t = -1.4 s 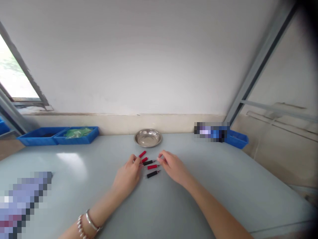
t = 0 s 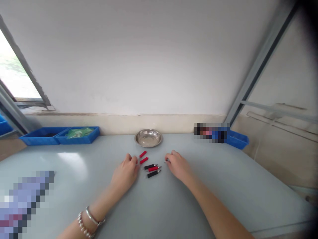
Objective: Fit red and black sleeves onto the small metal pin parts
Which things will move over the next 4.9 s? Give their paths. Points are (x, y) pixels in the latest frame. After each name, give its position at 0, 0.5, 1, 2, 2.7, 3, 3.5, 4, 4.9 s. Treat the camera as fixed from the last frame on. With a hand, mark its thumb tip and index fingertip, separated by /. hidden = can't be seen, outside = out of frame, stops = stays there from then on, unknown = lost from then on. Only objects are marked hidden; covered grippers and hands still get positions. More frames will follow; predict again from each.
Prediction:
pen barrel with red sleeve: (144, 161) (144, 161) (144, 161) (153, 160) stops
left hand: (137, 165)/(136, 165) (138, 164)/(136, 166) (137, 163)/(137, 165) (145, 164)/(146, 165) stops
right hand: (168, 162)/(166, 162) (169, 163)/(168, 163) (170, 163)/(169, 164) (162, 155)/(164, 156) (159, 157)/(160, 158) (158, 160)/(159, 160) (158, 159)/(161, 165) (158, 158)/(163, 168) (158, 159)/(162, 167)

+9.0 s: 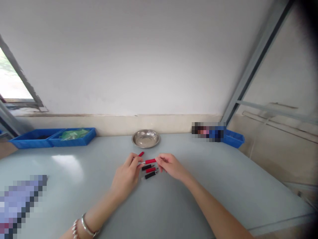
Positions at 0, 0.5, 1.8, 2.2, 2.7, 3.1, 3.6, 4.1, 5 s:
left hand: (141, 163)/(142, 163) (142, 164)/(142, 163) (142, 158)/(137, 174) stops
right hand: (155, 158)/(162, 168) (156, 158)/(159, 165) (155, 161)/(153, 165) (154, 162)/(151, 164) (154, 159)/(155, 167) (154, 161)/(155, 168) (155, 163)/(152, 165) (154, 163)/(152, 166) (154, 164)/(154, 168)

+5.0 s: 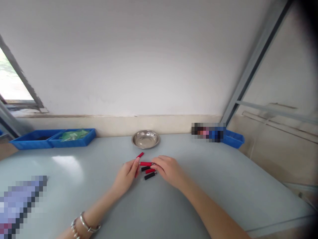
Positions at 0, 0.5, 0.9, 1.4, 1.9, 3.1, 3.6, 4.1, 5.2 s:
left hand: (140, 159)/(136, 175) (141, 159)/(137, 175) (141, 159)/(136, 175) (140, 159)/(136, 174) (140, 160)/(137, 173) (142, 165)/(143, 165) stops
right hand: (153, 165)/(154, 169) (153, 166)/(155, 171) (154, 166)/(156, 172) (153, 165)/(156, 172) (152, 167)/(155, 172) (155, 157)/(159, 173) (155, 158)/(158, 168) stops

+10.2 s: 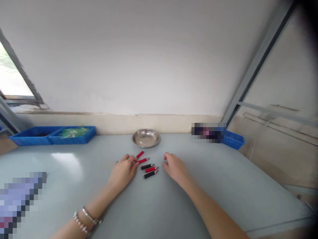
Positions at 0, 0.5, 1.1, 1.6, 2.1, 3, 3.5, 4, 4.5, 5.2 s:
pen barrel with red sleeve: (140, 154) (140, 154) (139, 153) (150, 159) (150, 159) stops
left hand: (137, 162)/(137, 163) (133, 160)/(132, 159) (133, 157)/(132, 158) (143, 163)/(143, 163) (142, 163)/(143, 163) (141, 162)/(142, 163) (140, 161)/(141, 167) (141, 161)/(142, 165) stops
right hand: (165, 163)/(164, 161) (167, 163)/(164, 163) (166, 162)/(163, 162) (157, 154)/(158, 157) (155, 156)/(156, 158) (154, 160)/(156, 160) (153, 161)/(155, 160) (154, 157)/(157, 162) (155, 155)/(156, 166) (154, 157)/(156, 162)

